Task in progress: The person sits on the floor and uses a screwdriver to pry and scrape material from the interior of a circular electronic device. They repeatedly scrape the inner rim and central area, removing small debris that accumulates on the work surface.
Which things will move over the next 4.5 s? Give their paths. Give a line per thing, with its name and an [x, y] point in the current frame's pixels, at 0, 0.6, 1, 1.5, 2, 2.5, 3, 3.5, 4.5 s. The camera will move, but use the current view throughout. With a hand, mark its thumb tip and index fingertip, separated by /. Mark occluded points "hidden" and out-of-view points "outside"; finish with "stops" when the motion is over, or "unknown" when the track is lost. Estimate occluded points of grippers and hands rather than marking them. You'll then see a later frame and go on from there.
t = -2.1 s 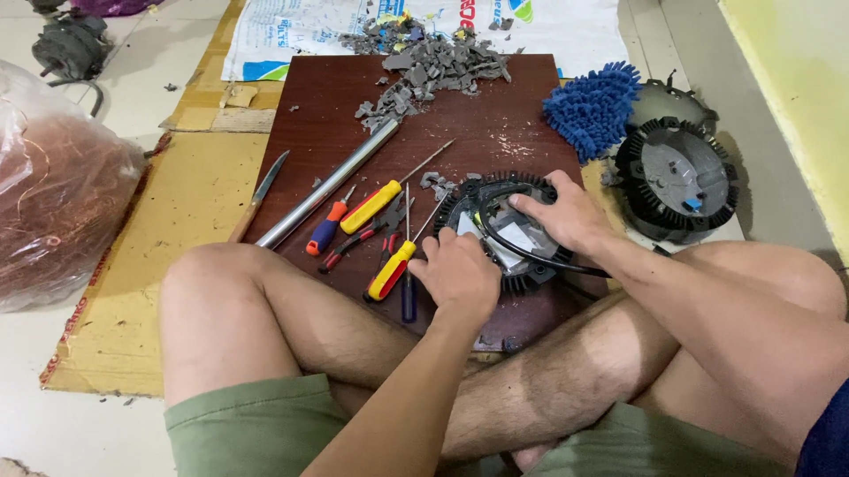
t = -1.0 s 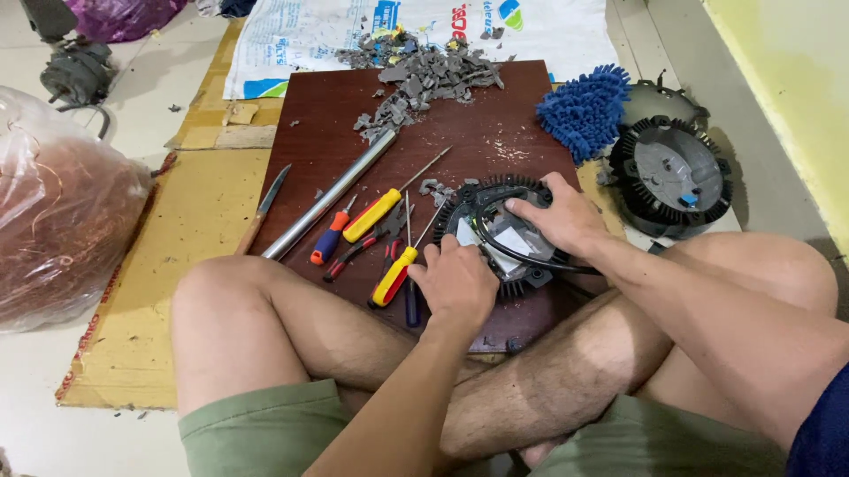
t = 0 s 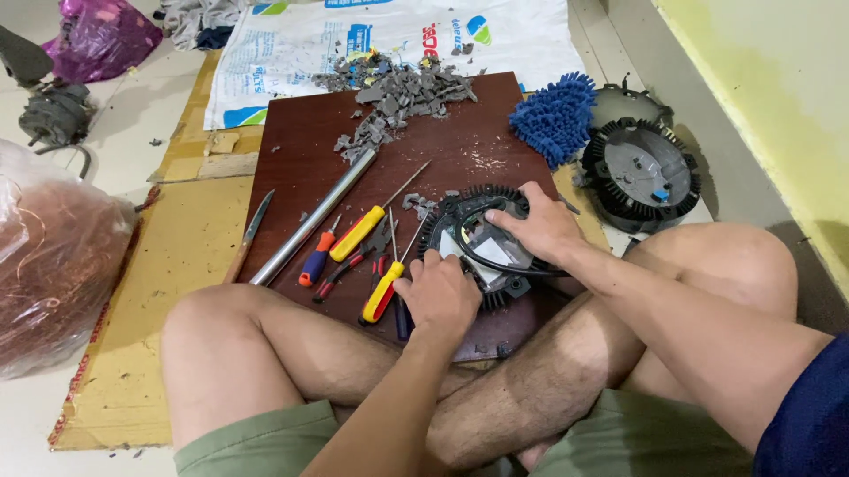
shorter yellow and red screwdriver: [394, 272] [394, 272] [394, 272] [394, 272] [394, 272] [395, 271] [398, 268] [409, 284] [417, 283]
left hand: [466, 278]/[457, 276] [464, 276]/[461, 276] [464, 279]/[458, 275] [456, 277]/[452, 278] [468, 285]/[468, 282] [416, 293]/[424, 292] [404, 290]/[382, 272] [400, 292]/[413, 286] [404, 286]/[415, 285]
right hand: [488, 215]/[514, 196] [488, 214]/[515, 196] [489, 215]/[516, 196] [488, 214]/[515, 195] [482, 279]/[467, 273] [613, 127]/[609, 139] [474, 239]/[520, 190] [477, 224]/[513, 188] [479, 227]/[515, 187]

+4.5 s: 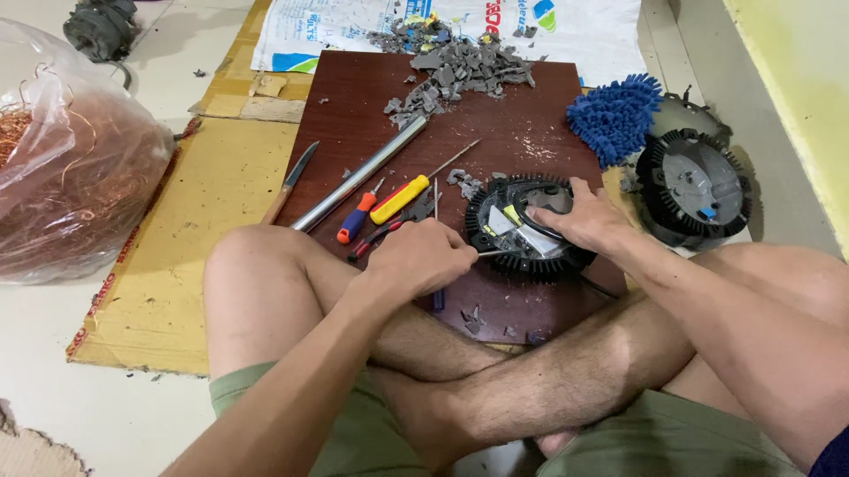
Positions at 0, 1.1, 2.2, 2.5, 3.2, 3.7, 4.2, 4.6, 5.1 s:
round black finned device with circuit board and cable: [532, 227] [541, 235] [545, 238] [551, 231] [554, 227] [551, 224] [553, 226] stops
shorter yellow and red screwdriver: [467, 256] [483, 299] [503, 304] [499, 302] [503, 265] [495, 276] [498, 284] [508, 291] [515, 275]
left hand: [467, 254]/[470, 257] [492, 288]/[484, 311] [507, 307]/[509, 317] [502, 292]/[508, 310] [512, 271]/[480, 279] [507, 268]/[494, 292] [509, 265]/[510, 302] [512, 293]/[494, 305] [508, 294]/[519, 300]
right hand: [531, 212]/[571, 178] [535, 224]/[563, 172] [542, 227]/[576, 171] [552, 220]/[584, 168] [552, 214]/[589, 176] [548, 213]/[587, 171] [552, 212]/[586, 170] [554, 222]/[594, 174] [554, 222]/[600, 175]

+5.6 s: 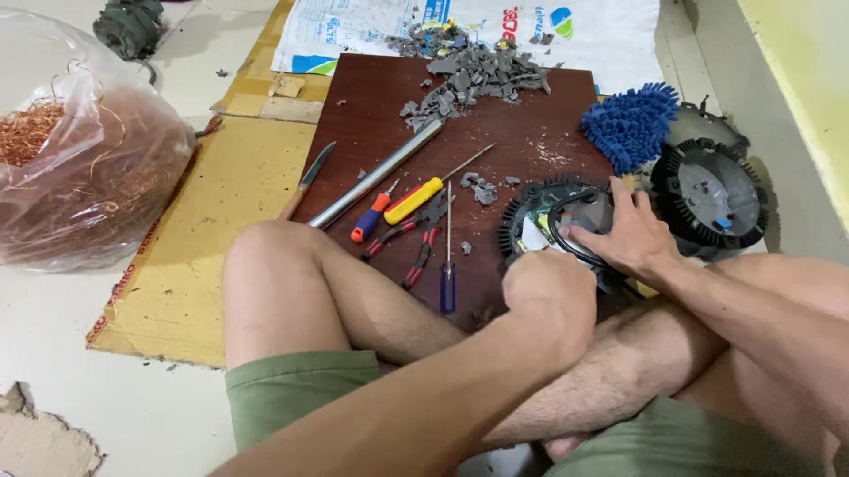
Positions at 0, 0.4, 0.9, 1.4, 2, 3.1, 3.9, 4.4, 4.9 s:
round black finned device with circuit board and cable: [565, 233] [568, 234] [566, 229] [566, 230] [568, 229] [567, 231] [558, 219] [556, 218] [553, 226]
shorter yellow and red screwdriver: [547, 249] [485, 240] [421, 231] [408, 237] stops
dark blue handled screwdriver: [448, 257] [448, 257] [448, 257] [456, 246] [513, 300] [530, 285] [498, 290] [478, 282] [487, 283]
left hand: [567, 301]/[564, 300] [524, 271]/[514, 282] [432, 263]/[427, 223] [464, 266]/[448, 251] [512, 310]/[517, 299] [540, 314]/[541, 316] [503, 299]/[509, 281] [474, 292]/[482, 280] [487, 287]/[495, 282]
right hand: [568, 234]/[612, 181] [572, 229]/[623, 178] [571, 223]/[617, 187] [572, 219]/[617, 183] [581, 208]/[620, 188] [577, 209]/[622, 187] [574, 210]/[611, 179] [576, 203]/[603, 176] [559, 219]/[588, 176]

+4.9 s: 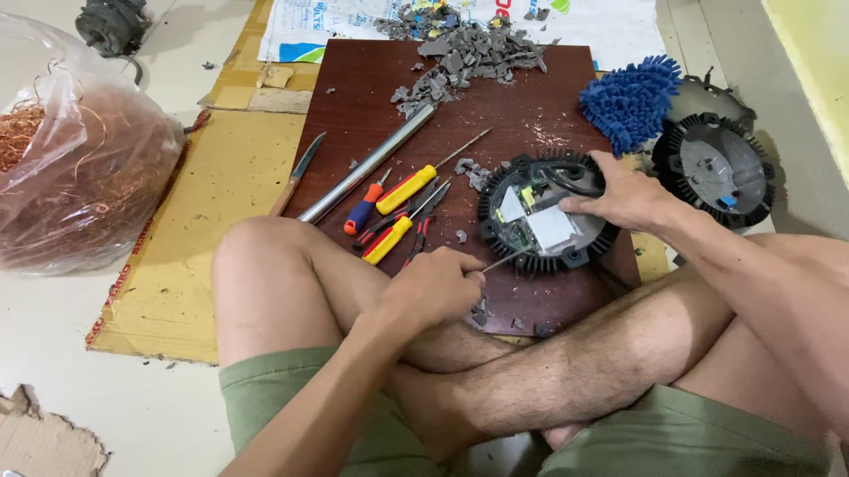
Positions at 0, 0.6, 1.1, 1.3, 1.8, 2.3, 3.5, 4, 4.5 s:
round black finned device with circuit board and cable: [548, 211] [547, 211] [551, 202] [555, 198] [553, 206] [567, 202] [574, 199] [566, 201] [567, 201]
shorter yellow and red screwdriver: [399, 228] [399, 228] [399, 228] [399, 228] [399, 228] [399, 228] [490, 191] [422, 229] [424, 242]
dark blue handled screwdriver: [478, 273] [471, 284] [525, 264] [523, 249] [502, 243] [424, 224] [435, 241] stops
left hand: [479, 276]/[488, 271] [470, 291]/[487, 289] [539, 292]/[520, 274] [538, 285]/[536, 284] [500, 269]/[491, 268] [420, 243]/[418, 232] [497, 198]/[499, 199] [416, 235]/[410, 231] [406, 198]/[394, 190]
right hand: [554, 203]/[584, 157] [559, 204]/[589, 159] [561, 198]/[597, 155] [575, 193]/[620, 162] [563, 204]/[595, 170] [580, 194]/[615, 180] [588, 188]/[599, 186] [578, 187]/[590, 171] [585, 187]/[598, 169]

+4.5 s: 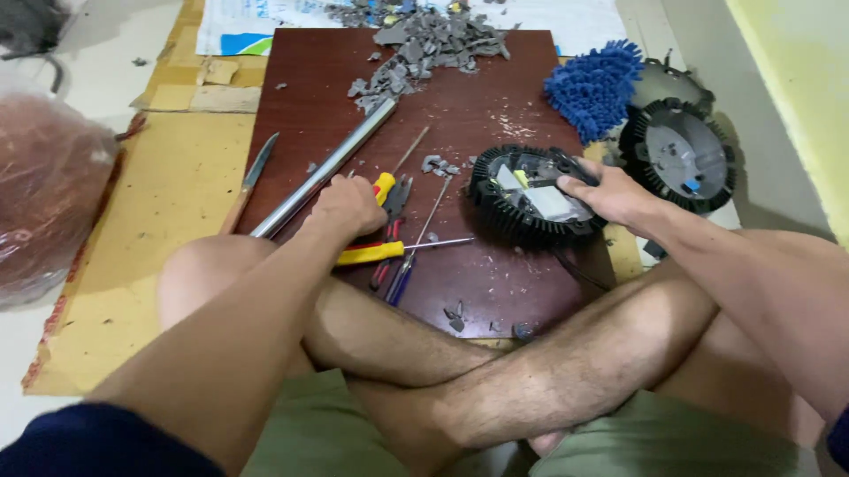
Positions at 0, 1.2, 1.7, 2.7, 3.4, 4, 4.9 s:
round black finned device with circuit board and cable: [537, 196] [516, 213] [516, 212] [537, 224] [538, 223] [539, 221] [554, 211]
longer yellow and red screwdriver: [383, 183] [384, 297] [390, 292] [447, 364] [446, 347] [437, 348] [454, 316]
left hand: [371, 203]/[358, 194] [400, 281]/[399, 274] [402, 276]/[401, 272] [458, 334]/[453, 392] [456, 326]/[461, 345] [456, 353]/[445, 323] [496, 312]/[470, 315]
right hand: [555, 182]/[567, 162] [539, 199]/[547, 152] [538, 195]/[544, 150] [540, 185]/[553, 168] [538, 183]/[555, 170] [542, 183]/[558, 167] [549, 172]/[561, 176]

